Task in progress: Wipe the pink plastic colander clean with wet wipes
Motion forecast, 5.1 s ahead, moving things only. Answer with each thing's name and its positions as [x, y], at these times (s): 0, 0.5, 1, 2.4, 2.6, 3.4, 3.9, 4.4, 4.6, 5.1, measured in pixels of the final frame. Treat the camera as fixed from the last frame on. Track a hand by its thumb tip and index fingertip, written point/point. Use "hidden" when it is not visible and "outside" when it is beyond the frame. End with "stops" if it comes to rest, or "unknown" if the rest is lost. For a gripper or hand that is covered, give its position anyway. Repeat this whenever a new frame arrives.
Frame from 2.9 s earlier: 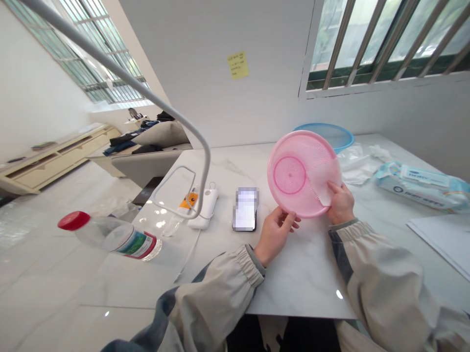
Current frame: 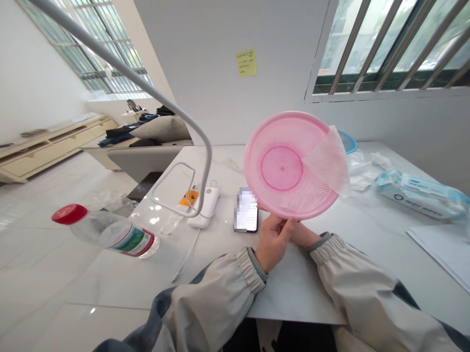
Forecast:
pink plastic colander: [294, 165] [294, 166] [293, 166] [307, 174] [312, 174] [313, 176] [313, 179] [310, 182] [308, 183] [297, 182]
white wet wipe: [329, 160] [329, 161] [329, 163] [322, 187] [323, 188] [327, 187] [327, 190] [321, 193] [319, 194] [307, 195]
left hand: [294, 217]/[298, 221] [294, 217]/[298, 220] [293, 218]/[297, 222] [299, 221]/[296, 230] [298, 221]/[298, 230] [303, 226]/[302, 230] [309, 233]/[309, 230] [312, 240]/[306, 236] [311, 239]/[305, 236] [308, 235]/[303, 232]

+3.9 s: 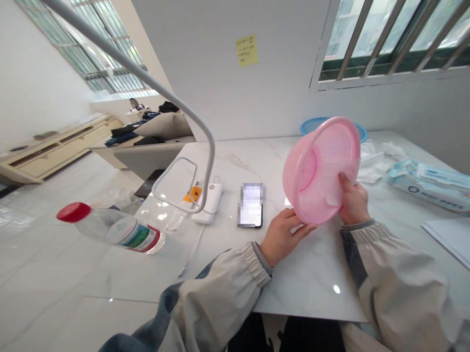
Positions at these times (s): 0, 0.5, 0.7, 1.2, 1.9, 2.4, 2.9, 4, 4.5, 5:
pink plastic colander: [321, 171] [317, 175] [315, 175] [303, 175] [317, 170] [324, 172] [320, 173] [335, 176] stops
white wet wipe: [336, 183] [329, 186] [327, 187] [315, 188] [329, 185] [325, 191] [322, 191] [336, 191] [331, 196] [332, 199]
left hand: [318, 228]/[317, 225] [320, 234]/[314, 230] [320, 234]/[312, 230] [316, 230]/[310, 227] [311, 219]/[309, 228] [317, 227]/[316, 229] [318, 228]/[315, 231] [315, 228]/[312, 235] [314, 228]/[311, 235] [321, 235]/[312, 236]
right hand: [338, 172]/[338, 174] [334, 175]/[335, 176] [332, 175]/[333, 175] [314, 181]/[316, 178] [328, 178]/[335, 176] [326, 179]/[333, 174] [322, 181]/[328, 176] [342, 170]/[344, 170] [337, 172]/[338, 168] [335, 174]/[336, 171]

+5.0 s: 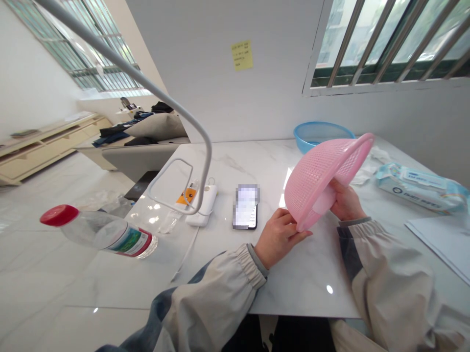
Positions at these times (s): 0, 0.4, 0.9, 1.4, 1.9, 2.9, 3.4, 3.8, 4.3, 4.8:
white wet wipe: [324, 199] [322, 198] [330, 191] [350, 184] [351, 187] [334, 187] [333, 185] [347, 187] [344, 187] [336, 187]
left hand: [314, 235]/[305, 236] [314, 238]/[304, 241] [305, 230]/[298, 227] [290, 211]/[278, 186] [280, 204]/[274, 185] [281, 202]/[272, 187] [285, 205]/[282, 196] [286, 206]/[279, 184] [282, 205]/[277, 181] [284, 206]/[276, 181]
right hand: [326, 175]/[327, 173] [325, 176]/[326, 174] [334, 172]/[337, 170] [353, 168]/[359, 167] [351, 170]/[357, 169] [339, 172]/[341, 173] [337, 172]/[341, 170] [350, 171]/[355, 177] [347, 171]/[351, 177] [340, 172]/[344, 173]

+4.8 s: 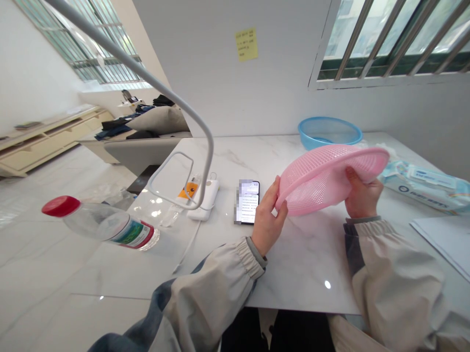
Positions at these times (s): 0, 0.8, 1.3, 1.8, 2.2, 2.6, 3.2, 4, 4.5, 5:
pink plastic colander: [332, 179] [337, 180] [338, 179] [341, 178] [342, 178] [338, 178] [337, 178] [340, 180] [343, 180] [348, 183]
white wet wipe: [340, 184] [346, 187] [348, 186] [351, 183] [352, 184] [345, 184] [341, 186] [344, 193] hidden hidden
left hand: [286, 201]/[279, 176] [291, 207]/[284, 180] [286, 202]/[285, 180] [286, 204]/[290, 195] [291, 203]/[289, 203] [289, 204]/[288, 206] [297, 209]/[290, 213] [313, 227]/[301, 228] [315, 232]/[306, 233] [313, 231]/[310, 235]
right hand: [345, 169]/[349, 170] [348, 169]/[355, 169] [351, 169]/[358, 167] [355, 169]/[363, 167] [355, 168]/[363, 168] [351, 168]/[357, 166] [347, 168]/[351, 166] [342, 171]/[348, 169] unknown

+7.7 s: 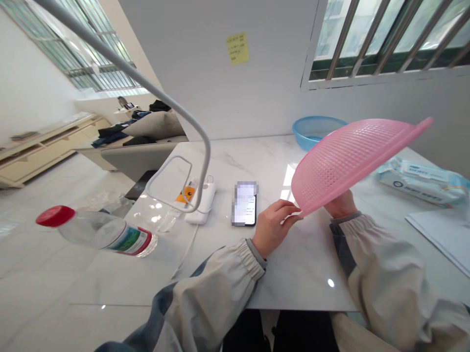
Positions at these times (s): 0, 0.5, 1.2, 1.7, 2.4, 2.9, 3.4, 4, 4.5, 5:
pink plastic colander: [352, 159] [349, 163] [344, 168] [336, 167] [330, 171] [337, 166] [343, 162] [340, 163] [340, 163] [336, 165]
left hand: [304, 217]/[301, 215] [301, 215]/[298, 214] [296, 212]/[293, 218] [297, 215]/[294, 223] [303, 224]/[303, 224] [308, 223]/[303, 223] [296, 216]/[299, 214] [297, 219]/[301, 216] [300, 220]/[299, 220] [300, 221]/[298, 224]

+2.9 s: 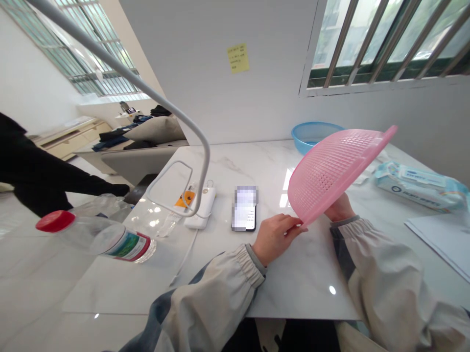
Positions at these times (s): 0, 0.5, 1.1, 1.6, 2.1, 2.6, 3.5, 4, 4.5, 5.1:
left hand: [307, 229]/[302, 228] [295, 221]/[298, 219] [296, 224]/[300, 221] [300, 225]/[298, 226] [299, 226]/[297, 229] [300, 230]/[299, 234] [306, 229]/[301, 227] stops
right hand: [321, 176]/[319, 175] [332, 174]/[333, 171] [328, 175]/[329, 171] [328, 175]/[329, 173] [326, 174]/[324, 171] [318, 179]/[320, 177] [325, 175]/[323, 172] [320, 178]/[321, 178] unknown

